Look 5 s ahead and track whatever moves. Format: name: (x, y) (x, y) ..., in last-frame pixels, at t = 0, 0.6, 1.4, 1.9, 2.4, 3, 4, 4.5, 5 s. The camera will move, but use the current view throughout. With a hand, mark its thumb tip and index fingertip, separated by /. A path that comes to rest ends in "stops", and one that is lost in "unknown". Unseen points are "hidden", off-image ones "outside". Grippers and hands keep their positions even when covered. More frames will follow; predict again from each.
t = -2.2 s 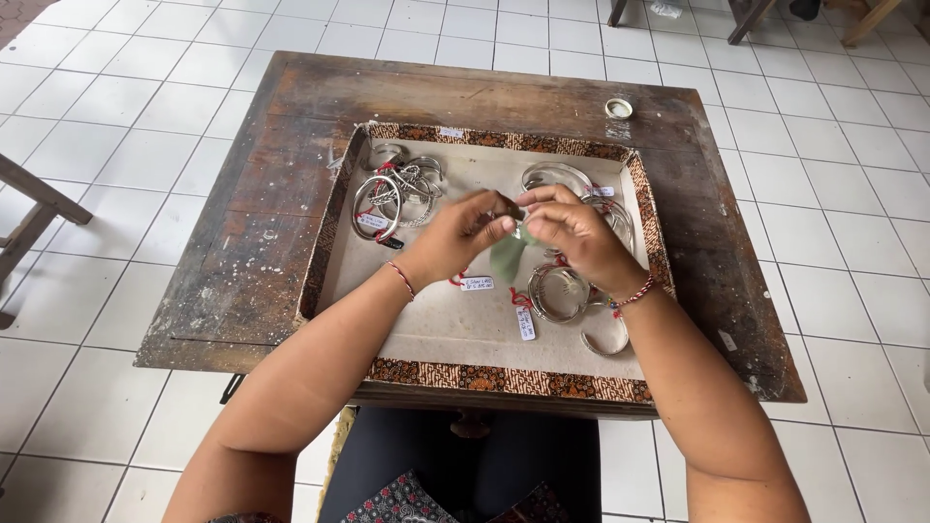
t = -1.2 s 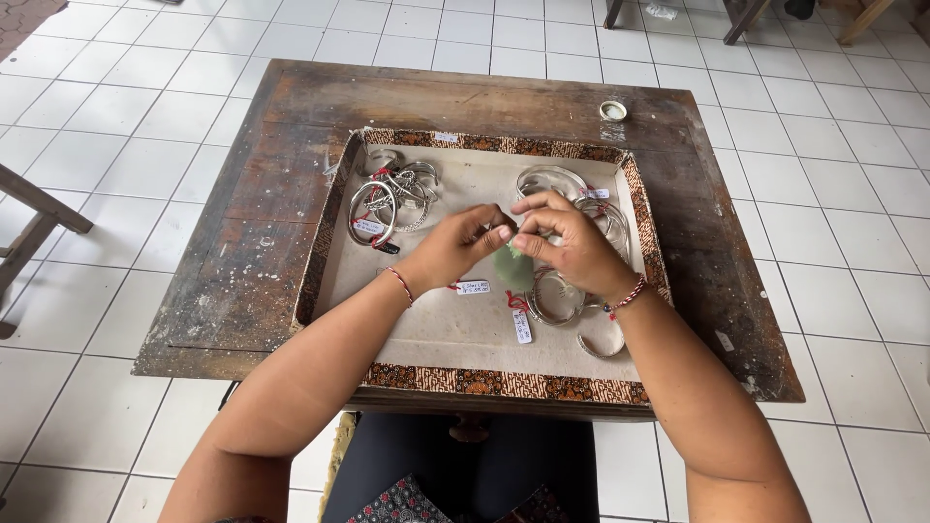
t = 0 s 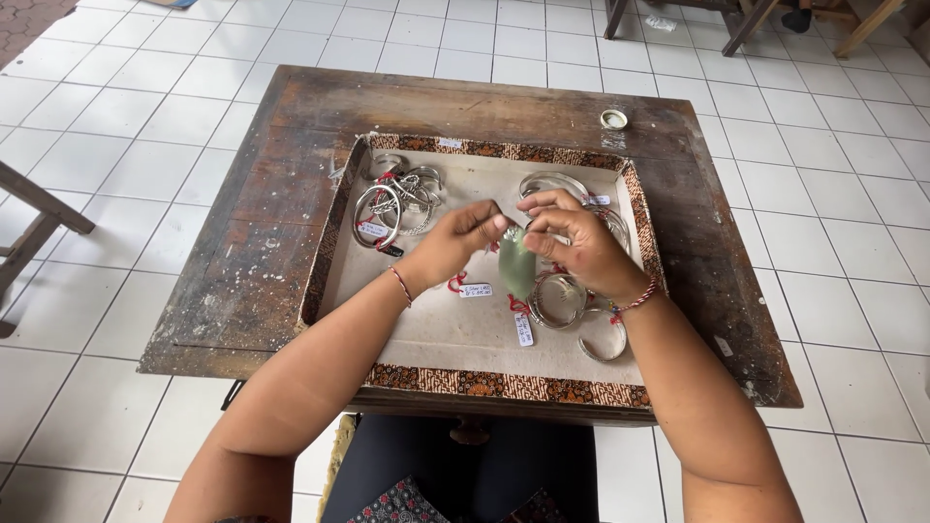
right hand: (521, 237)/(526, 246) (525, 234)/(529, 241) (517, 243)/(527, 250) (520, 243)/(526, 251) (523, 245)/(529, 255) (513, 255)/(518, 255) (514, 249)/(528, 257) (510, 257)/(525, 258) (511, 247)/(511, 246)

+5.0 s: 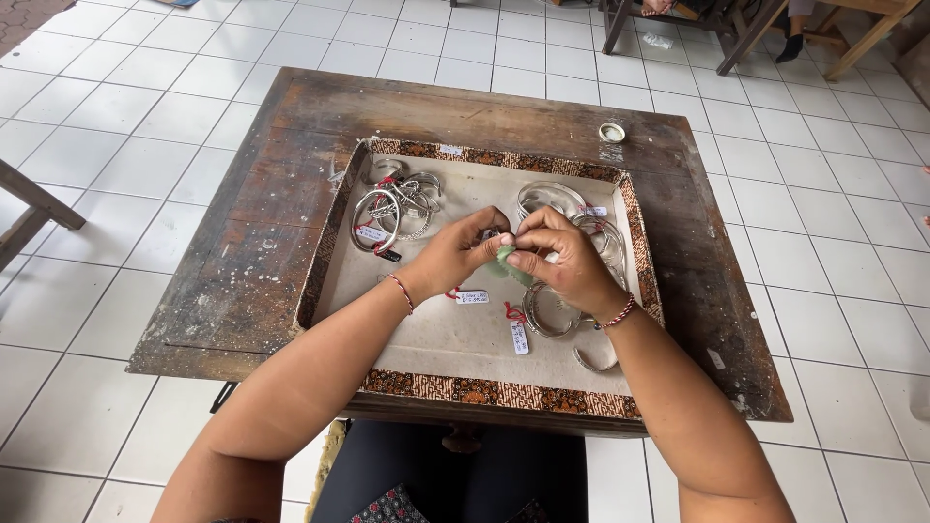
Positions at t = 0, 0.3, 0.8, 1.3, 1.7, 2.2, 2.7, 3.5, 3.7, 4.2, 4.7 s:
left hand: (508, 239)/(508, 236) (497, 220)/(498, 231) (502, 223)/(512, 224) (515, 243)/(509, 251) (506, 233)/(499, 244) (504, 229)/(502, 237) (507, 236)/(493, 240) (499, 219)/(493, 243) (511, 243)/(495, 249) (509, 238)/(496, 243) (507, 228)/(493, 241)
right hand: (510, 255)/(509, 254) (517, 250)/(521, 251) (511, 250)/(520, 260) (506, 257)/(519, 263) (512, 254)/(518, 260) (512, 250)/(523, 261) (512, 248)/(521, 258) (521, 240)/(530, 249) (510, 247)/(519, 261) (506, 251)/(516, 257) (502, 250)/(519, 259)

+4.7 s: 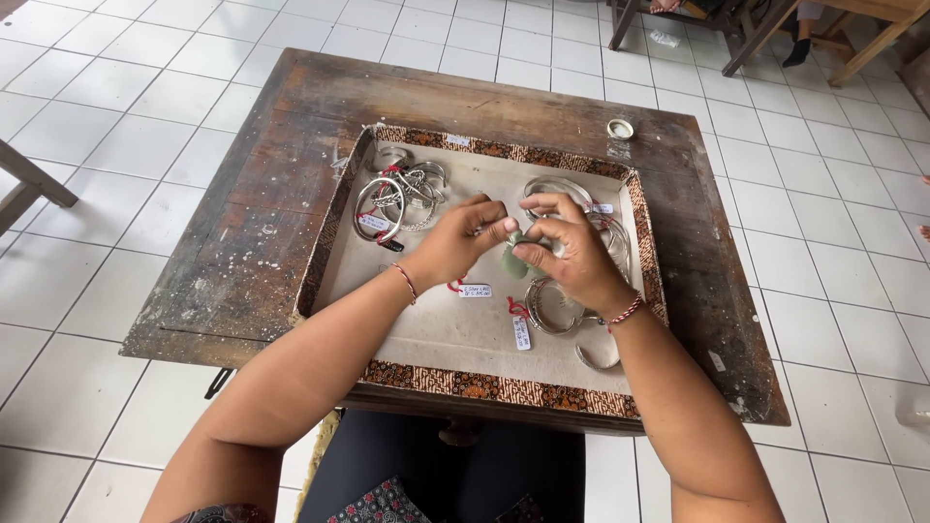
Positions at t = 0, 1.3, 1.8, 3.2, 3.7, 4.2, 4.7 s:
green polishing cloth: (516, 259) (515, 264) (516, 260) (520, 252) (516, 251) (517, 238) (514, 243)

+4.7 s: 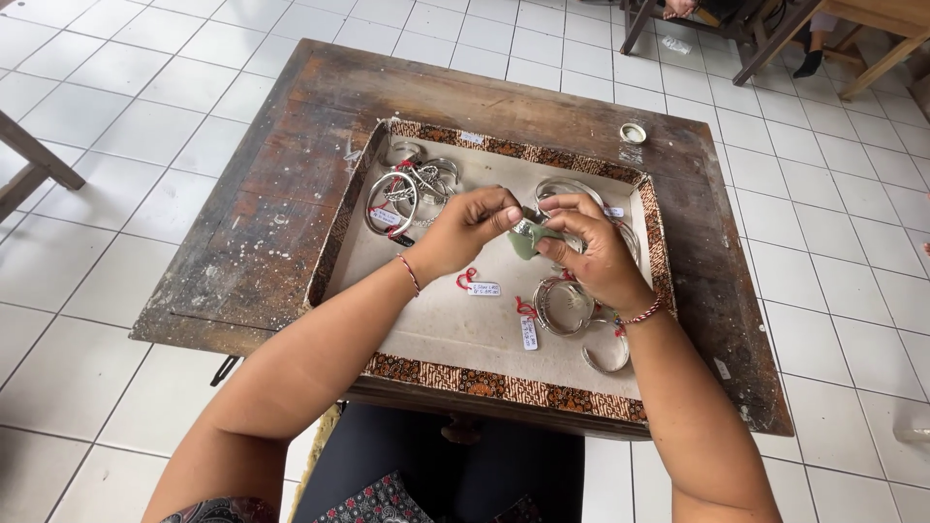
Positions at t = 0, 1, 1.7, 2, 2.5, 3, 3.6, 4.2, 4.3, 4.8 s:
green polishing cloth: (526, 243) (524, 252) (528, 247) (533, 240) (538, 251) (541, 247) (533, 263) (528, 250) (528, 252) (523, 263)
left hand: (520, 212)/(514, 228) (523, 220)/(524, 232) (523, 214)/(524, 229) (529, 237)/(523, 240) (527, 230)/(521, 245) (523, 220)/(525, 232) (533, 235)/(527, 248) (518, 209)/(508, 235) (520, 212)/(510, 236) (530, 226)/(516, 246)

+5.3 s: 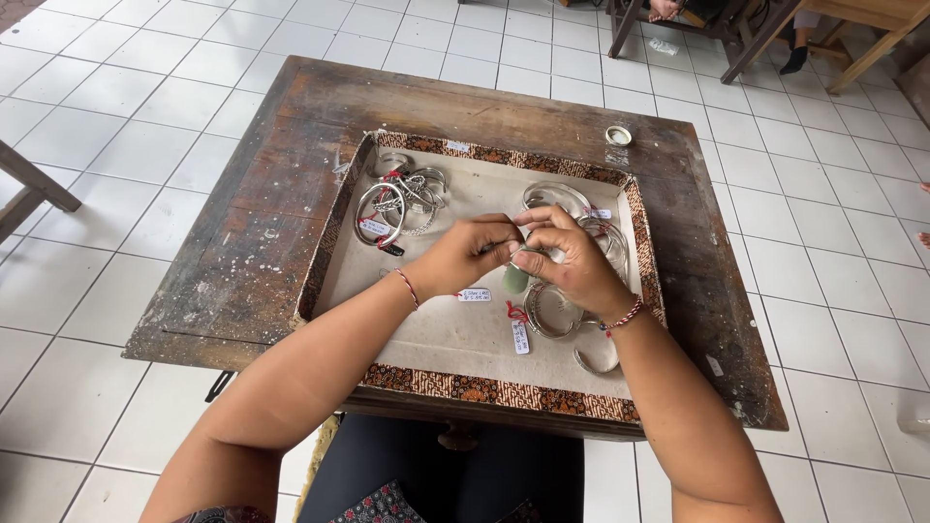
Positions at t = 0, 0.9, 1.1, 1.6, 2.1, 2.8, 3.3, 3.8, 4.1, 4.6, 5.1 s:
green polishing cloth: (516, 276) (519, 268) (515, 255) (512, 259) (517, 257) (517, 270) (521, 268) (520, 263) (520, 254) stops
left hand: (521, 247)/(506, 263) (513, 235)/(502, 254) (502, 217)/(495, 241) (507, 224)/(499, 246) (505, 222)/(497, 243) (517, 239)/(506, 257) (514, 230)/(505, 251) (515, 232)/(504, 251) (503, 214)/(497, 239) (503, 207)/(500, 231) (504, 207)/(504, 229)
right hand: (514, 258)/(525, 265) (512, 256)/(530, 262) (517, 252)/(530, 257) (522, 249)/(529, 259) (520, 247)/(529, 255) (507, 262)/(525, 268) (513, 261)/(534, 268) (523, 245)/(530, 264) (524, 245)/(530, 251) stops

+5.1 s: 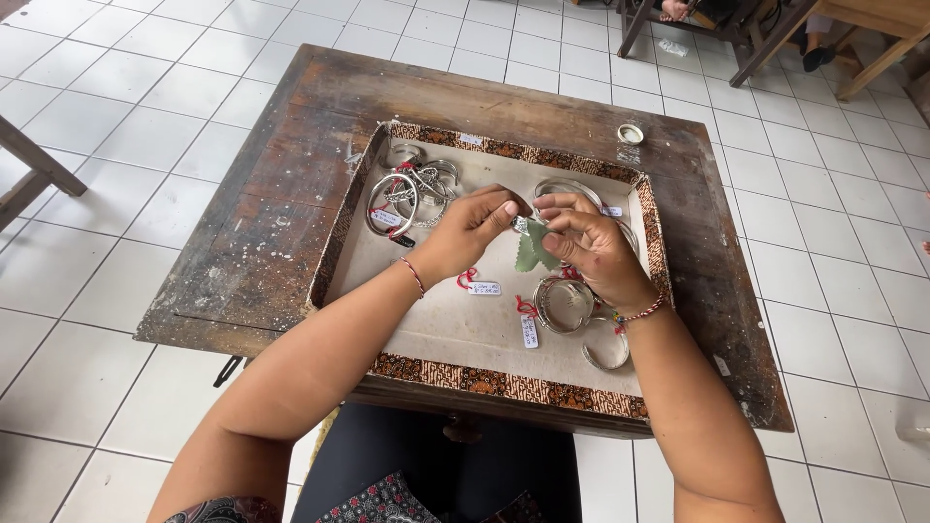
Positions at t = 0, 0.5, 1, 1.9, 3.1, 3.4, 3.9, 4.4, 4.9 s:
left hand: (517, 202)/(516, 224) (524, 225)/(528, 231) (521, 226)/(524, 237) (520, 216)/(534, 216) (525, 220)/(542, 212) (526, 221)/(541, 210) (517, 210)/(538, 208) (522, 217)/(533, 200) (526, 230)/(520, 194)

